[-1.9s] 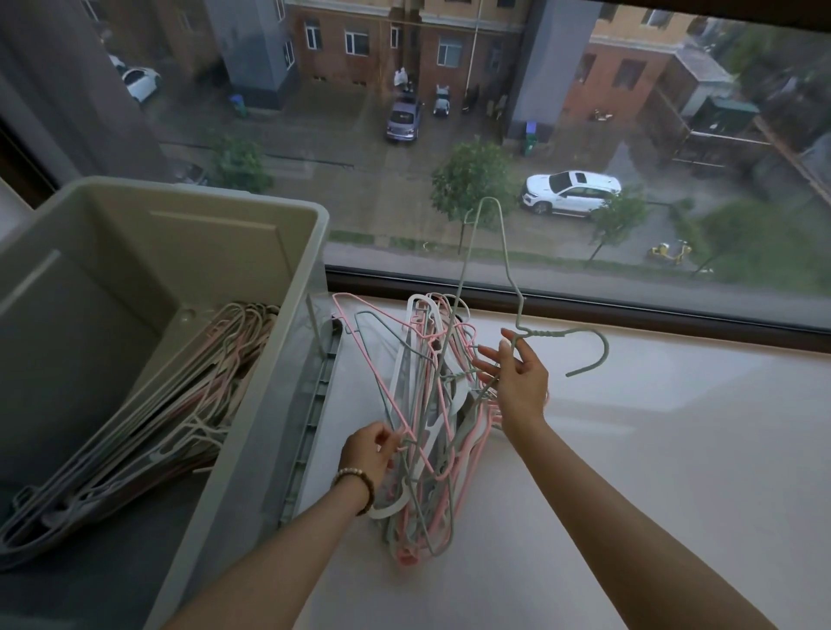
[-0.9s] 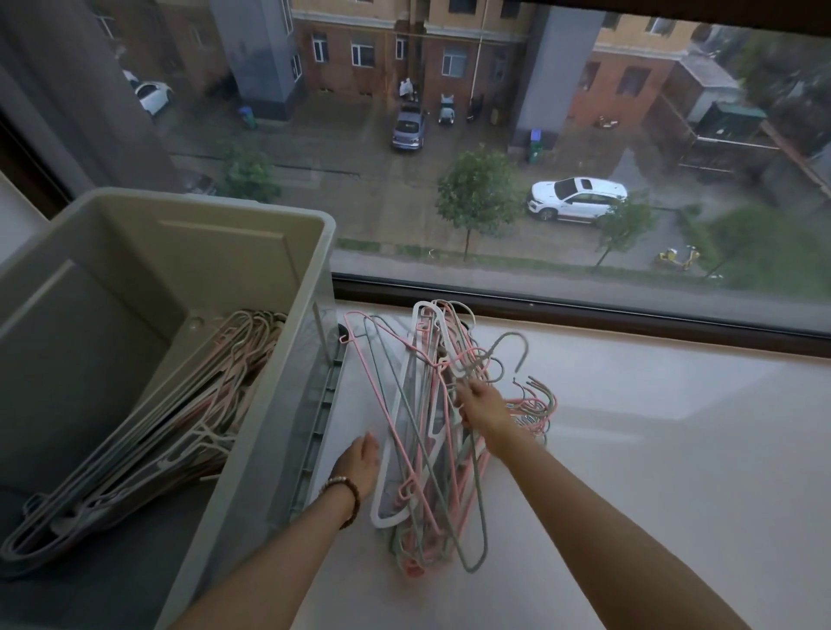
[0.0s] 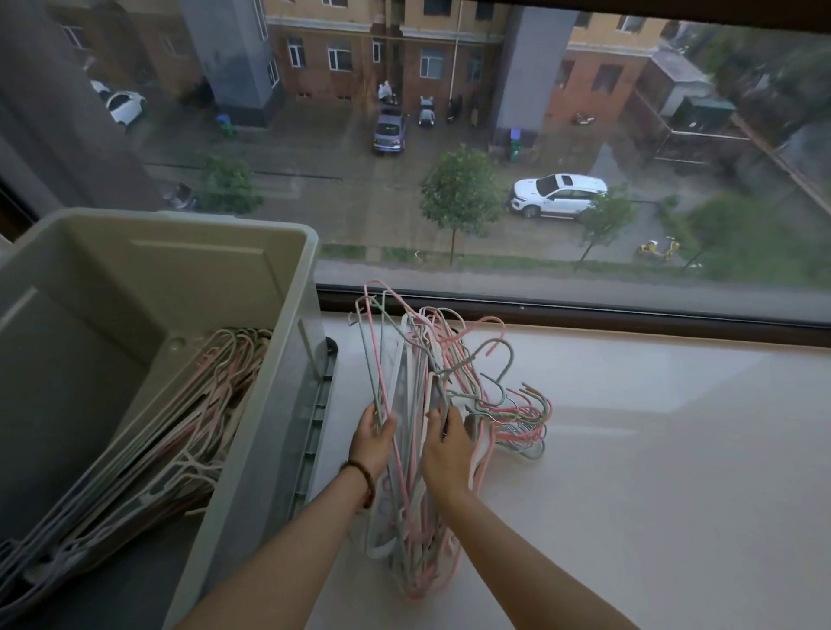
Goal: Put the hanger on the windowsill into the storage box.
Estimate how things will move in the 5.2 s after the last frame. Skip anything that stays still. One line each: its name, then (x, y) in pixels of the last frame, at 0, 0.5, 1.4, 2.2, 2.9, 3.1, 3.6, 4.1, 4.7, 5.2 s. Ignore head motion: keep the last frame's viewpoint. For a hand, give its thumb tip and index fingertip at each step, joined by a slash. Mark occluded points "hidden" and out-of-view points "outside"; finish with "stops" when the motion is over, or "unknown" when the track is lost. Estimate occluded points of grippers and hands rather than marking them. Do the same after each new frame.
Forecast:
bunch of green, gray and pink hangers: (418, 429) (424, 427) (419, 418) (425, 425) (448, 421) (445, 408) (386, 336) (100, 383) (121, 444) (99, 474)
left hand: (393, 408)/(380, 399) (408, 428)/(398, 433) (389, 387)/(392, 400) (403, 427)/(381, 406) (452, 434)/(432, 438) (446, 424)/(426, 421) (375, 325)/(371, 341) (59, 350)/(89, 322) (75, 401)/(112, 380) (66, 408)/(103, 398)
right hand: (436, 410)/(427, 420) (434, 440)/(457, 438) (425, 422)/(445, 391) (432, 445)/(469, 433) (463, 452)/(472, 434) (463, 445)/(468, 431) (413, 360)/(426, 360) (82, 414)/(113, 402) (95, 475)/(120, 477) (116, 452)/(152, 451)

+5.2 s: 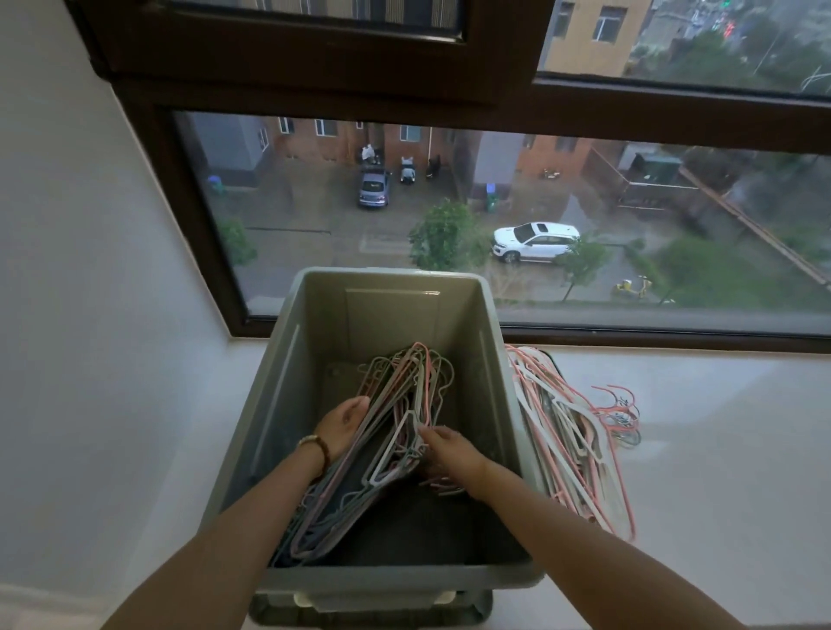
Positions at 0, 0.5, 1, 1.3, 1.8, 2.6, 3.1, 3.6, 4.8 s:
bunch of green, gray and pink hangers: (379, 448) (416, 439) (416, 439) (416, 439) (416, 439) (416, 439) (416, 439) (416, 439) hidden
bunch of pink and white hangers: (571, 439) (571, 439) (578, 439) (556, 443) (561, 444) (589, 426) (605, 342) (516, 301) (366, 447)
left hand: (369, 399)/(367, 396) (485, 329)/(474, 318) (584, 394)/(555, 395) (571, 429)/(540, 435) (570, 446)/(556, 449) (623, 423)/(579, 424) (637, 350)/(621, 338) (536, 310)/(520, 301) (355, 407)/(352, 405)
right hand: (418, 423)/(416, 429) (549, 353)/(548, 332) (635, 430)/(633, 424) (607, 447)/(605, 455) (589, 464)/(590, 461) (627, 442)/(624, 433) (662, 354)/(645, 348) (597, 294)/(565, 294) (400, 447)/(404, 448)

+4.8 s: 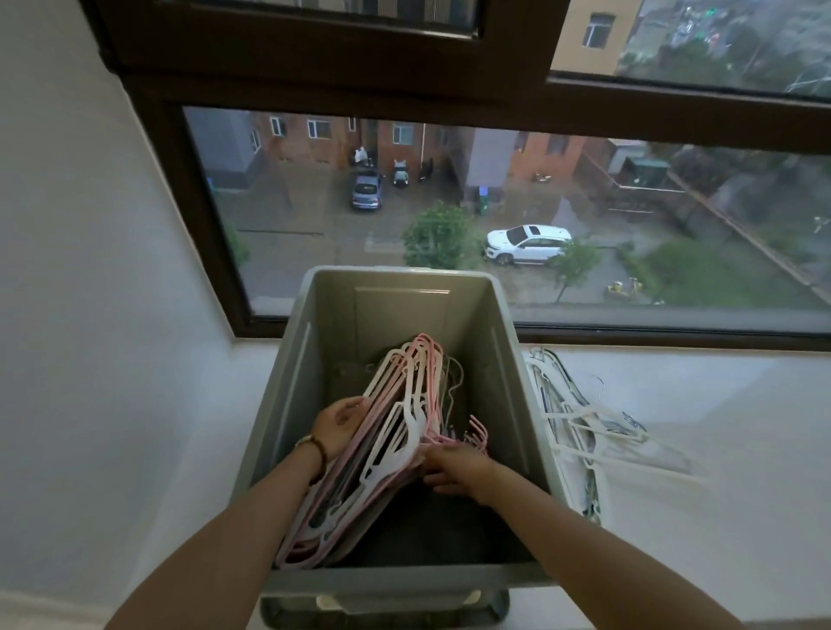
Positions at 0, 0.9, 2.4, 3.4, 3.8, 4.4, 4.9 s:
bunch of pink and white hangers: (377, 448) (382, 432) stops
bunch of white plastic hangers: (571, 429) (571, 429) (575, 442) (666, 339) (623, 301) (422, 377) (382, 432)
left hand: (370, 407)/(365, 405) (554, 336)/(552, 337) (569, 426)/(543, 450) (659, 353)/(631, 323) (596, 314)/(580, 311) (388, 366)/(389, 360) (358, 381)/(345, 418)
right hand: (418, 447)/(419, 448) (614, 361)/(603, 355) (598, 454)/(589, 461) (673, 348)/(668, 354) (647, 305)/(629, 302) (456, 391)/(440, 399) (404, 454)/(406, 452)

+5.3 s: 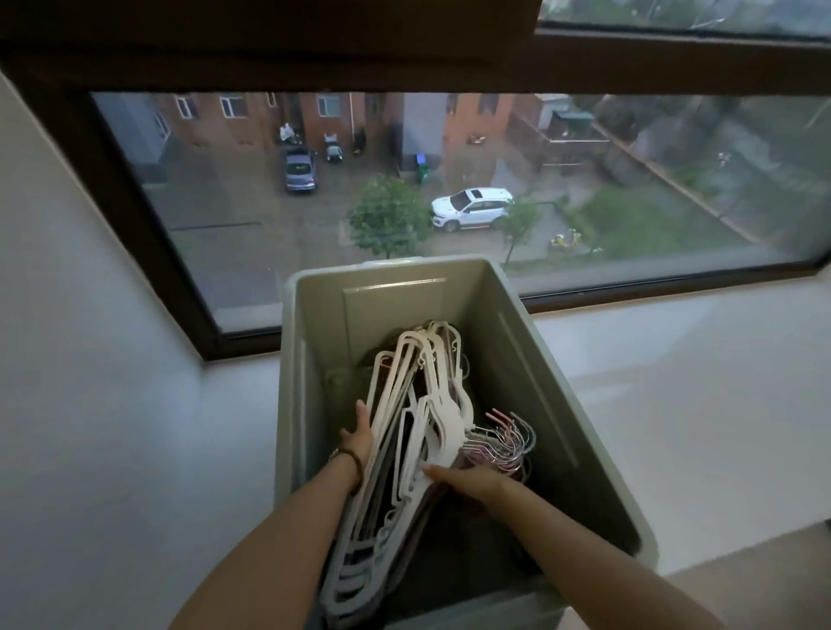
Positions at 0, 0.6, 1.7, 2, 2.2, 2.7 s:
bunch of white plastic hangers: (403, 455) (410, 466) (421, 450) (415, 439) stops
left hand: (362, 400)/(354, 425) (383, 397)/(391, 411) (383, 362)/(401, 417) (370, 373)/(409, 413) (369, 376)/(399, 417) (367, 381)/(407, 424)
right hand: (418, 472)/(442, 477) (423, 466)/(434, 483) (451, 356)/(433, 380) (445, 359)/(423, 376) (445, 359)/(424, 379) (456, 358)/(428, 377)

